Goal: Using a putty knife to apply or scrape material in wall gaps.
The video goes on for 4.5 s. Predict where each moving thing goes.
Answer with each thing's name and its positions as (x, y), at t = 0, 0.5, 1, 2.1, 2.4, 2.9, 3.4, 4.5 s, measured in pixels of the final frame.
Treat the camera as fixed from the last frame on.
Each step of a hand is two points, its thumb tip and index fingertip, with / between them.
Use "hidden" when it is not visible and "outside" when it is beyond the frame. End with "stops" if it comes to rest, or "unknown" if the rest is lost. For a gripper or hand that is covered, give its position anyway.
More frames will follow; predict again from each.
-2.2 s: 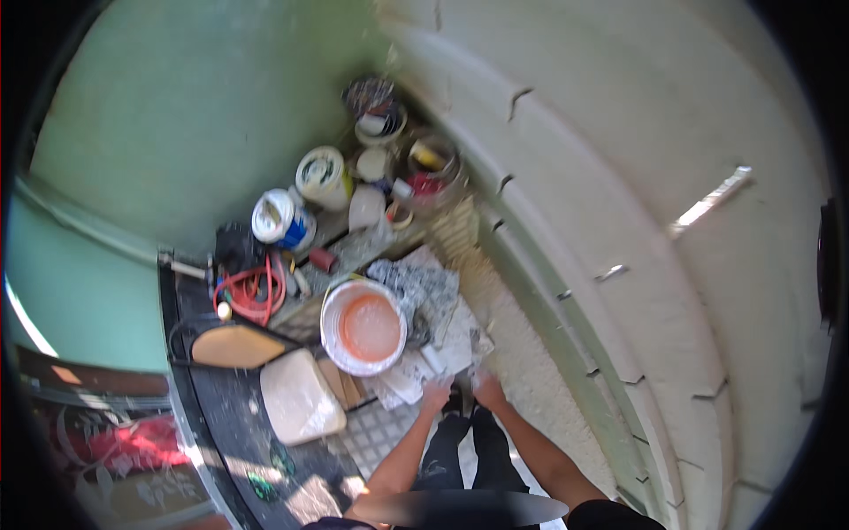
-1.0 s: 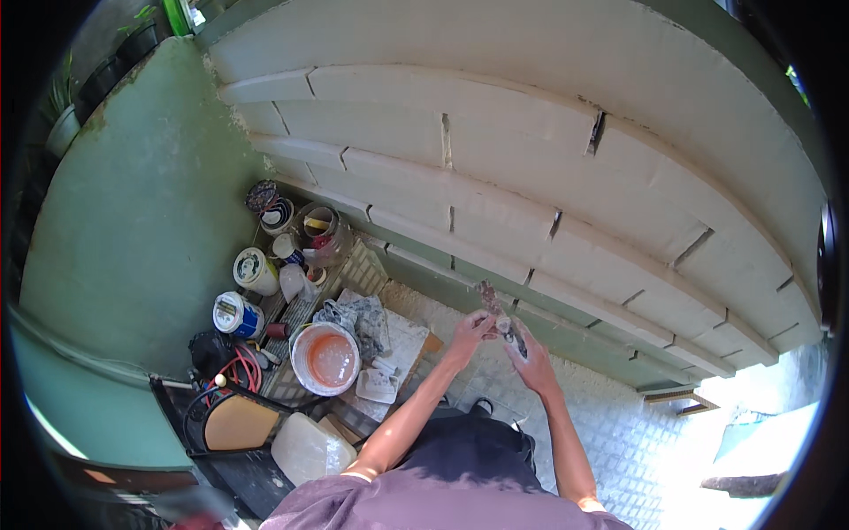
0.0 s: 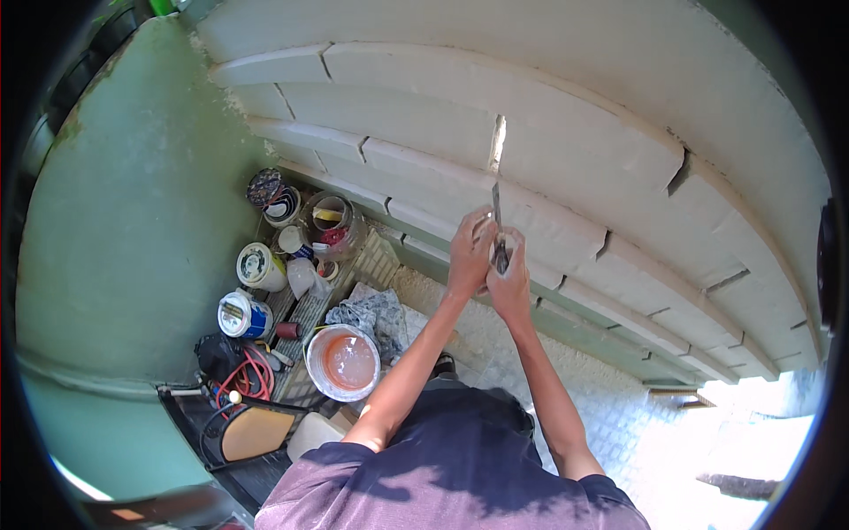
metal putty knife with dark handle: (499, 228) (490, 193) (491, 173) (489, 181) (490, 164) stops
left hand: (490, 225)/(488, 213) (490, 201)/(487, 184) (495, 178)/(490, 159) (483, 178)/(490, 166) (482, 174)/(489, 165) (482, 170)/(488, 157) stops
right hand: (492, 266)/(507, 228) (476, 202)/(499, 173) (481, 177)/(503, 149) (478, 180)/(480, 172) (477, 172)/(476, 165) (477, 169)/(482, 159) (477, 171)/(478, 165) (477, 180)/(479, 162)

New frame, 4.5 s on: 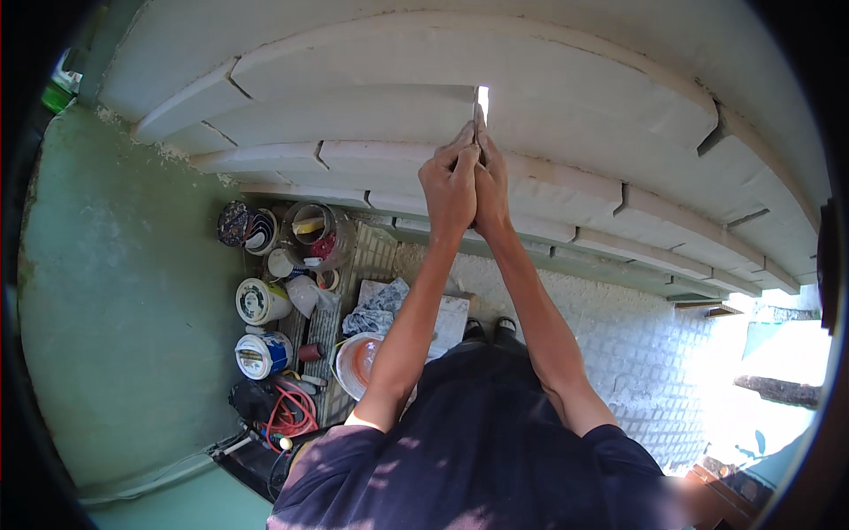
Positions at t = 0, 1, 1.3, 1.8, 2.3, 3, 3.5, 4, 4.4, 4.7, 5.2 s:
metal putty knife with dark handle: (475, 140) (478, 157) (474, 161) (475, 144) (475, 140) (471, 147) (472, 139) stops
left hand: (468, 151)/(468, 131) (469, 158)/(472, 146) (469, 169)/(472, 157) (467, 154)/(468, 140) (466, 151)/(468, 140) (458, 157)/(463, 155) (463, 150)/(465, 153) (459, 158)/(462, 151) (460, 153)/(463, 149) (466, 155)/(468, 154) (458, 153)/(460, 158)
right hand: (463, 162)/(458, 137) (466, 163)/(459, 156) (466, 174)/(457, 158) (464, 160)/(458, 146) (463, 161)/(456, 153) stops

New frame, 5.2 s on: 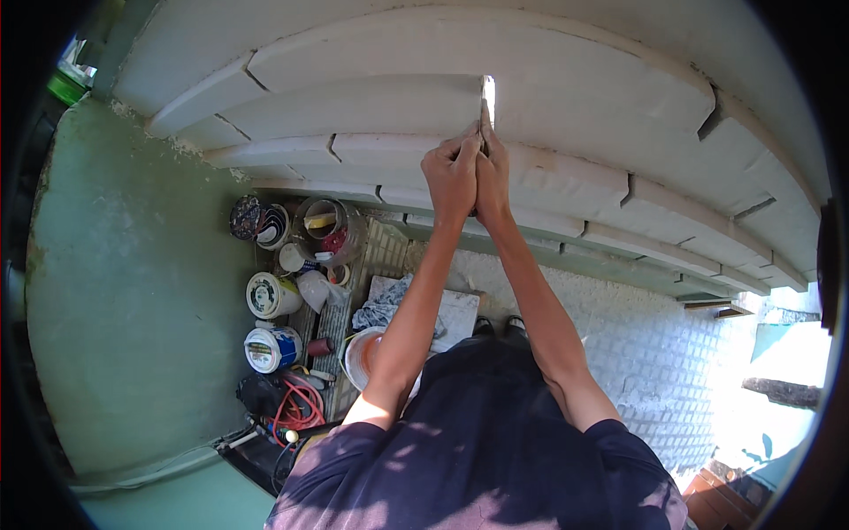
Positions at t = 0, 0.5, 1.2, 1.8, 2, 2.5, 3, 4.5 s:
right hand: (471, 147)/(464, 143) (473, 146)/(465, 141) (475, 149)/(466, 145) (469, 157)/(461, 152) (470, 149)/(462, 133) (471, 155)/(478, 121) (474, 159)/(471, 137) (473, 161)/(466, 140)

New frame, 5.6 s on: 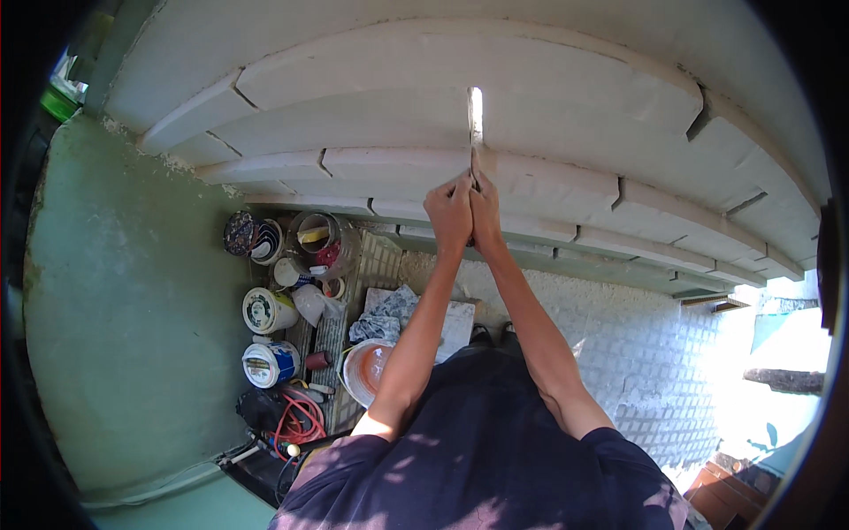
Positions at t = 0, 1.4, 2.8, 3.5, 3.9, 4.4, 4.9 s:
metal putty knife with dark handle: (471, 179) (469, 135) (476, 181) (494, 150) (494, 148) (487, 163) (489, 184)
left hand: (462, 174)/(465, 172) (456, 144)/(460, 147) (464, 178)/(466, 170) (495, 150)/(487, 129) (493, 156)/(485, 135) (492, 171)/(484, 146) (491, 194)/(479, 165)
right hand: (464, 183)/(462, 166) (463, 150)/(471, 118) (466, 184)/(478, 150) (491, 156)/(476, 144) (491, 161)/(487, 136) (486, 173)/(469, 158) (485, 193)/(478, 168)

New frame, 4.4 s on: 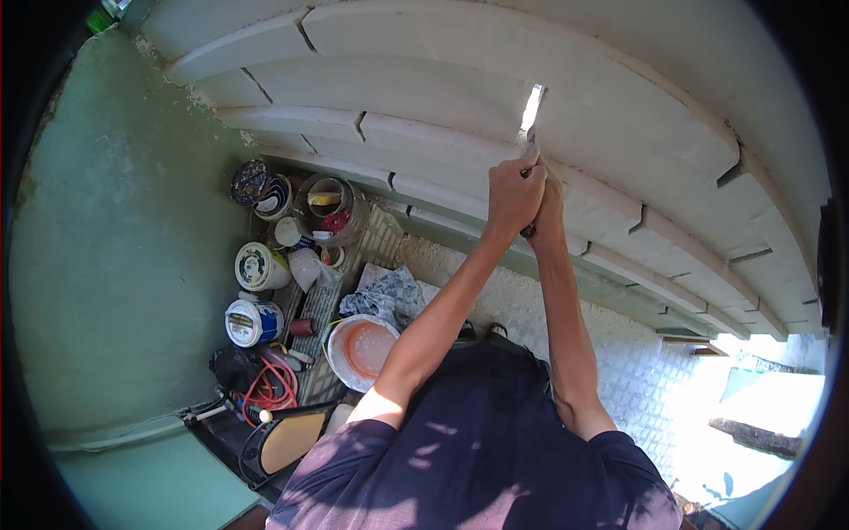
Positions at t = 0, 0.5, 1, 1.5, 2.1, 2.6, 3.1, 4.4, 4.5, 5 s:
metal putty knife with dark handle: (531, 162) (525, 183) (532, 174) (525, 191) (510, 147) (562, 131) (562, 123) (564, 115) stops
left hand: (535, 170)/(531, 145) (527, 192)/(520, 162) (535, 177)/(531, 152) (528, 189)/(526, 166) (506, 150)/(505, 141) (564, 149)/(527, 108) (587, 130)/(537, 95) (597, 128)/(539, 96) stops
right hand: (528, 171)/(513, 153) (520, 190)/(517, 165) (528, 178)/(525, 155) (523, 189)/(523, 163) (508, 181)/(519, 134) (571, 166)/(573, 125) (578, 156)/(576, 141) (584, 146)/(578, 131) (583, 147)/(577, 131) (581, 147)/(580, 142)

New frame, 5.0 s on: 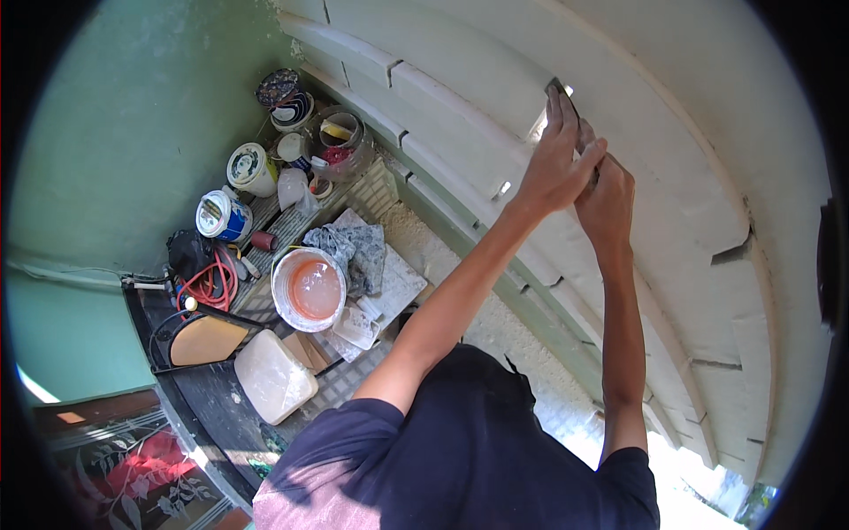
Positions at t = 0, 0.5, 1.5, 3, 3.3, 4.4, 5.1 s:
metal putty knife with dark handle: (574, 127) (577, 133) (573, 126) (581, 132) (581, 133) (540, 156) (529, 149)
right hand: (584, 166)/(586, 162) (588, 166)/(587, 142) (582, 161)/(582, 130) (591, 166)/(588, 154) (590, 166)/(587, 150) (550, 185)/(548, 164) (531, 182)/(533, 163)

